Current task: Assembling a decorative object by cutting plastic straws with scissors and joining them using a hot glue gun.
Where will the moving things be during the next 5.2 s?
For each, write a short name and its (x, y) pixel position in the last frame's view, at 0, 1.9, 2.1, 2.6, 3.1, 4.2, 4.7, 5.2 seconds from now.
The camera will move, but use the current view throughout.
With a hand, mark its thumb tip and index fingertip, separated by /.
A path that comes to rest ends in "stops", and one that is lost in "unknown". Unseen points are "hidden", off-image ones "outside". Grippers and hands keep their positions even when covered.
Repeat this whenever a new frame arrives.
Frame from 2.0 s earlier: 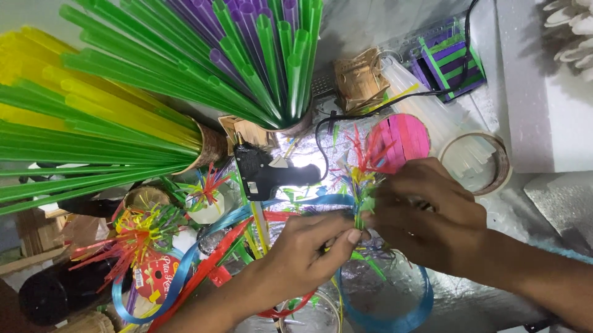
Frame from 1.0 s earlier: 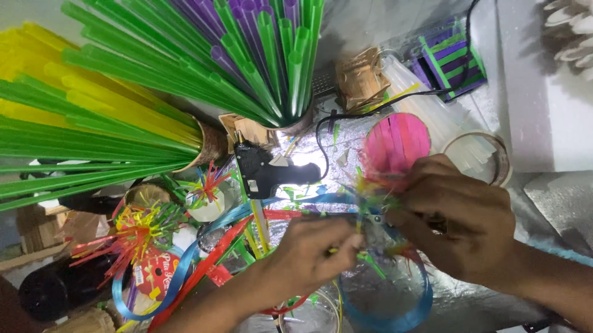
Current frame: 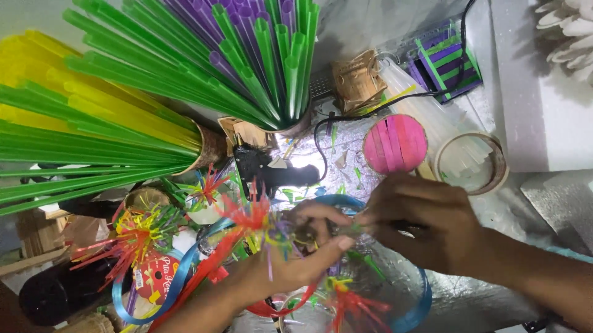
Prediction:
multicolored straw flower decoration: (301, 254) (302, 266) (315, 250) (318, 258) (322, 247) (323, 246) (331, 258) (329, 243)
left hand: (345, 243)/(345, 222) (344, 245)/(345, 242) (354, 239)/(353, 228) (354, 240)/(353, 250) (351, 239)/(353, 248) (323, 239)/(348, 234) (332, 262)/(334, 234) (349, 241)/(353, 251)
right hand: (365, 224)/(361, 219) (372, 216)/(375, 210) (360, 229)/(364, 226) (358, 235)/(360, 228) (365, 220)/(362, 213) (380, 235)/(361, 203) (360, 234)/(356, 224) (374, 209)/(373, 209)

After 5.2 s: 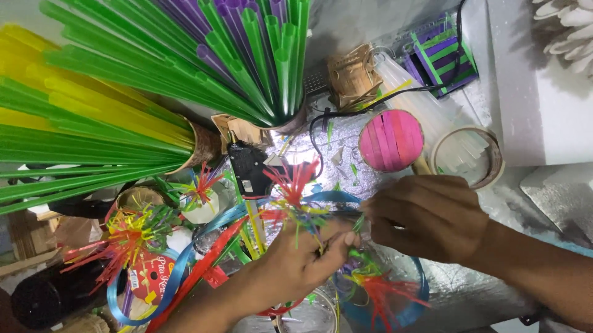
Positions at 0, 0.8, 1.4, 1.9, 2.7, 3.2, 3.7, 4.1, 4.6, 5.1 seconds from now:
multicolored straw flower decoration: (326, 242) (322, 240) (300, 245) (324, 232) (250, 206) (198, 238) (206, 244) (214, 241) (211, 239) (213, 236)
small fringed green straw piece: (359, 224) (361, 239) (355, 215) (349, 224) hidden hidden (292, 228) (288, 226) (283, 238) (282, 234)
left hand: (346, 240)/(351, 250) (346, 237)/(361, 239) (339, 238)/(351, 239) (345, 233)/(323, 250) (281, 200)/(309, 193) (239, 224)/(278, 208) (252, 216)/(284, 190) (257, 221)/(277, 195) (274, 216)/(282, 195) (282, 216)/(276, 217)
right hand: (371, 207)/(370, 207) (369, 238)/(360, 230) (362, 204)/(363, 198) (364, 214)/(363, 211) (360, 244)/(334, 236) (321, 210)/(295, 193) (317, 217)/(321, 209) (312, 204)/(310, 205) (305, 215)/(319, 217) (297, 230)/(305, 209)

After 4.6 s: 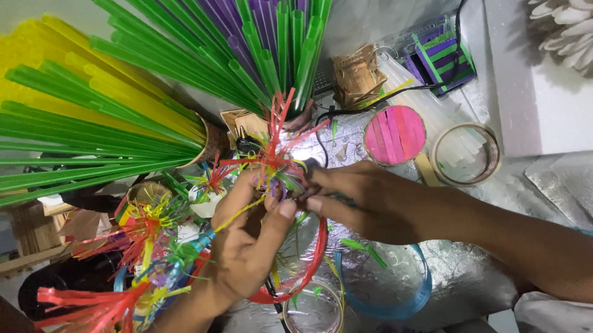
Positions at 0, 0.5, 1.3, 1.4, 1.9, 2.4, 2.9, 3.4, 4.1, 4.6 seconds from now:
multicolored straw flower decoration: (227, 224) (227, 222) (237, 219) (241, 222) (245, 226) (234, 220) (213, 221) (209, 195) (226, 182) (162, 249)
black hot glue gun: (258, 157) (258, 157) (258, 157) (258, 157) (258, 157) (258, 157) (258, 157) (258, 157) (258, 154) (269, 181)
small fringed green straw piece: (296, 222) (299, 214) hidden hidden hidden (307, 197) (292, 223) (292, 222) (295, 228) (295, 228)
left hand: (288, 202)/(293, 183) (294, 203)/(287, 205) (319, 204)/(299, 199) (317, 201)/(304, 202) (315, 196)/(303, 210) (308, 201)/(301, 196) (257, 205)/(243, 178) (262, 190)/(259, 191) (276, 195)/(272, 186) (211, 217)/(243, 203)
right hand: (313, 205)/(326, 207) (306, 218)/(313, 199) (373, 116)/(347, 158) (374, 115)/(346, 157) (394, 120)/(366, 146) (315, 203)/(315, 191) (315, 211)/(318, 219) (313, 205)/(311, 207) (300, 180)/(296, 180) (273, 204)/(275, 173)

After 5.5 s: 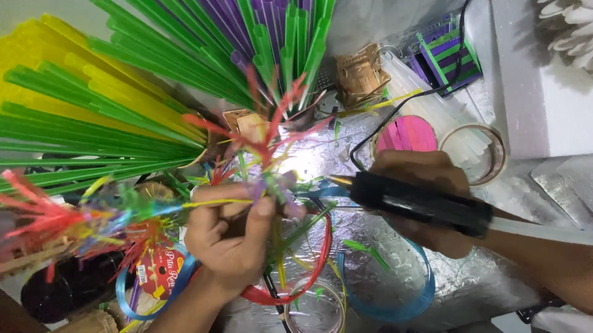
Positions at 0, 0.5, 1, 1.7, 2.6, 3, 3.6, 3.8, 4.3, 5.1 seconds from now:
multicolored straw flower decoration: (204, 202) (266, 182) (296, 169) (333, 207) (335, 209) (337, 209) (273, 212) (171, 233) (189, 231) (208, 224)
black hot glue gun: (417, 203) (421, 220) (440, 231) (419, 220) (408, 221) (413, 214) (374, 212) (323, 210) (262, 166) (273, 164)
left hand: (268, 203)/(256, 198) (315, 200)/(293, 211) (308, 187)/(313, 183) (321, 222)/(318, 233) (327, 223)/(320, 234) (328, 224)/(319, 236) (279, 235)/(297, 240) (222, 271)/(241, 247) (226, 256)/(249, 248) (239, 245)/(260, 242)
right hand: (392, 216)/(370, 207) (393, 223)/(383, 204) (400, 217)/(392, 210) (397, 206)/(382, 202) (392, 210)/(379, 203) (405, 223)/(390, 204) (360, 224)/(361, 195) (355, 225)/(329, 195) (297, 190)/(275, 175) (315, 196)/(315, 197)

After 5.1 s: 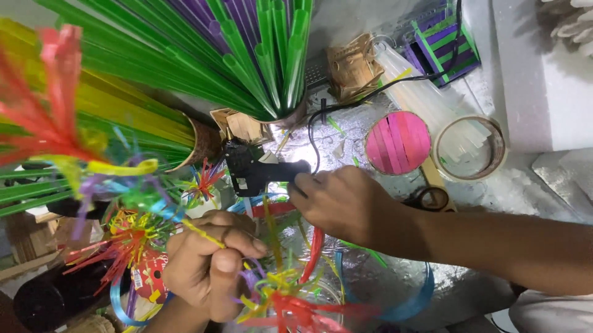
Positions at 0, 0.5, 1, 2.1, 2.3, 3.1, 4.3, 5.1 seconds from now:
multicolored straw flower decoration: (195, 231) (190, 231) (273, 204) (338, 195) stops
small fringed green straw piece: hidden hidden (311, 193) (353, 201) (352, 202) (352, 197) (349, 201) (354, 192)
left hand: (227, 253)/(251, 247) (223, 253)/(247, 248) (279, 220)/(293, 218) (336, 211)/(334, 205) (335, 212)/(334, 204) (336, 213)/(333, 202) (336, 205)/(334, 199) (340, 208)/(337, 197)
right hand: (310, 195)/(310, 195) (308, 189)/(312, 195) (336, 197)/(323, 176) (367, 194)/(364, 190) (366, 205)/(363, 199) (359, 205)/(357, 191) (357, 212)/(358, 202) (358, 208)/(367, 183)

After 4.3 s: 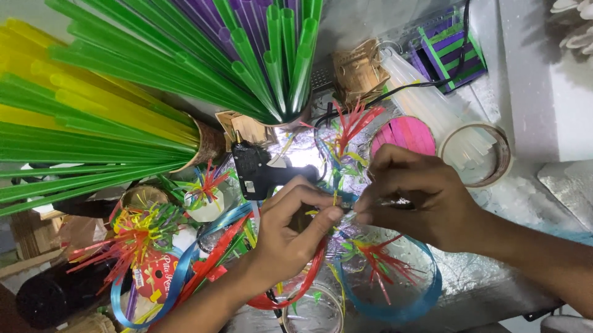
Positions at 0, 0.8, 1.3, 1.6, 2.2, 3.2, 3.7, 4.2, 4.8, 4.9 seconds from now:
small fringed green straw piece: (350, 209) (356, 199) (368, 189) (370, 192) (351, 207) (360, 207) (365, 205) (364, 212) stops
left hand: (337, 211)/(335, 205) (341, 214)/(339, 203) (340, 213)/(338, 200) (341, 213)/(337, 198) (338, 210)/(334, 198) (338, 211)/(336, 199) (345, 218)/(336, 196) (347, 220)/(341, 195) stops
right hand: (358, 219)/(359, 209) (360, 214)/(369, 190) (363, 201)/(365, 195) (364, 202)/(369, 196) (359, 214)/(366, 210) (360, 213)/(355, 203) (365, 208)/(363, 199) (364, 203)/(360, 198) (362, 203)/(356, 202) (361, 202)/(356, 202)

